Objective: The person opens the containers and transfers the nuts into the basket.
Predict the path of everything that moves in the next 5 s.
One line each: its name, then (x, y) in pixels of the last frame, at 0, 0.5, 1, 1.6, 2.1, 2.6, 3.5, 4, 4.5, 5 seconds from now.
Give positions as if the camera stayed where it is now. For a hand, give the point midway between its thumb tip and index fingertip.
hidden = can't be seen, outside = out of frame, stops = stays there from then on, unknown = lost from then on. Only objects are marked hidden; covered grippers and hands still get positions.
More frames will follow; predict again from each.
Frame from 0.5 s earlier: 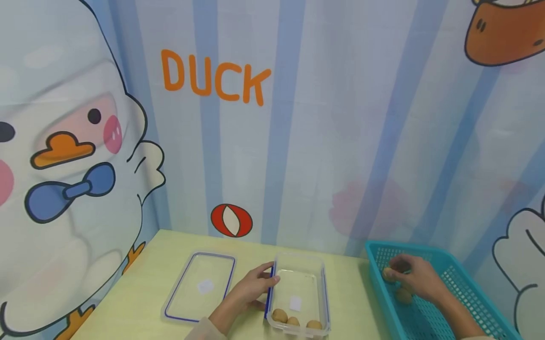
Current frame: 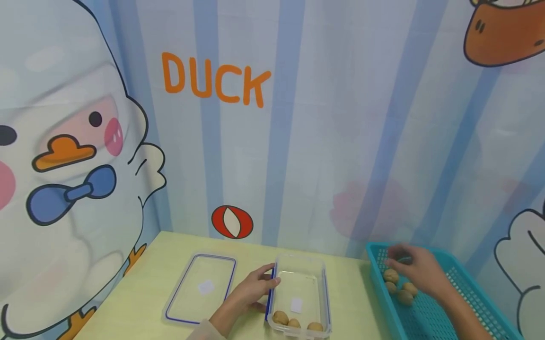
walnut: (280, 318) (280, 318) (280, 318) (280, 318) (279, 315) (279, 316) (301, 289) (360, 262) (397, 264) (402, 274)
right hand: (374, 249) (337, 249) (295, 276) (275, 298) (275, 300) (275, 303) (296, 282) (350, 255) (386, 255) (391, 263)

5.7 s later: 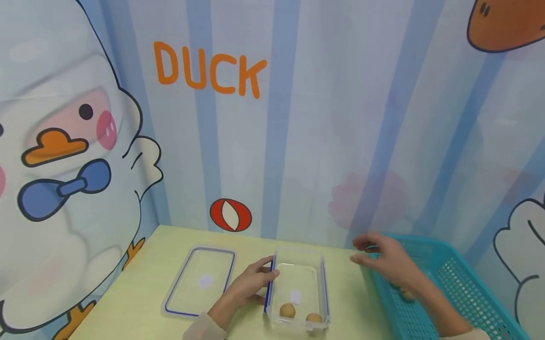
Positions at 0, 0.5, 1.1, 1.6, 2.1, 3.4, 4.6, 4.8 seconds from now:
walnut: (287, 311) (287, 311) (287, 311) (287, 311) (286, 309) (332, 256) (389, 263) (390, 267)
right hand: (345, 244) (293, 266) (279, 282) (280, 292) (283, 298) (322, 249) (375, 253) (376, 257)

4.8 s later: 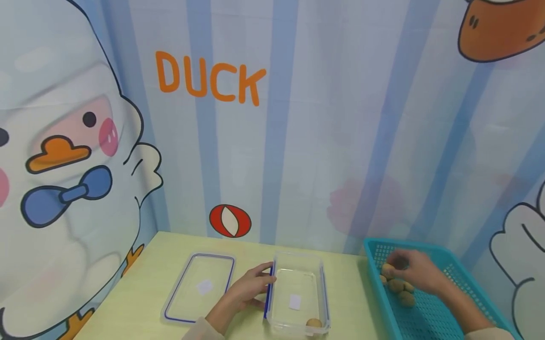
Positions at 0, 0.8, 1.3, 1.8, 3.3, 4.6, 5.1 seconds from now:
walnut: (388, 270) (387, 277) (389, 295) stops
walnut: (314, 325) (314, 325) (314, 325) (314, 325) (313, 322) (357, 264) (383, 258)
right hand: (374, 261) (376, 264) (356, 249) (308, 268) (305, 310) (346, 254) (372, 249)

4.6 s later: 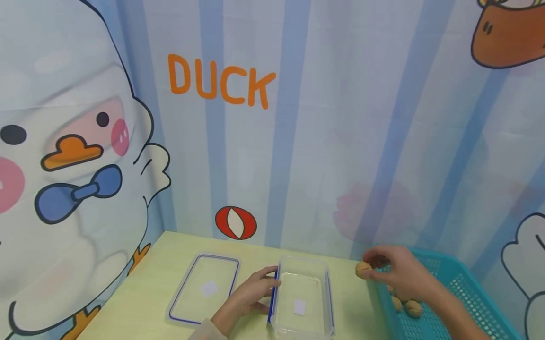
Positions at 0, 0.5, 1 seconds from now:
walnut: (364, 270) (390, 265) (397, 279)
right hand: (353, 260) (379, 256) (386, 268)

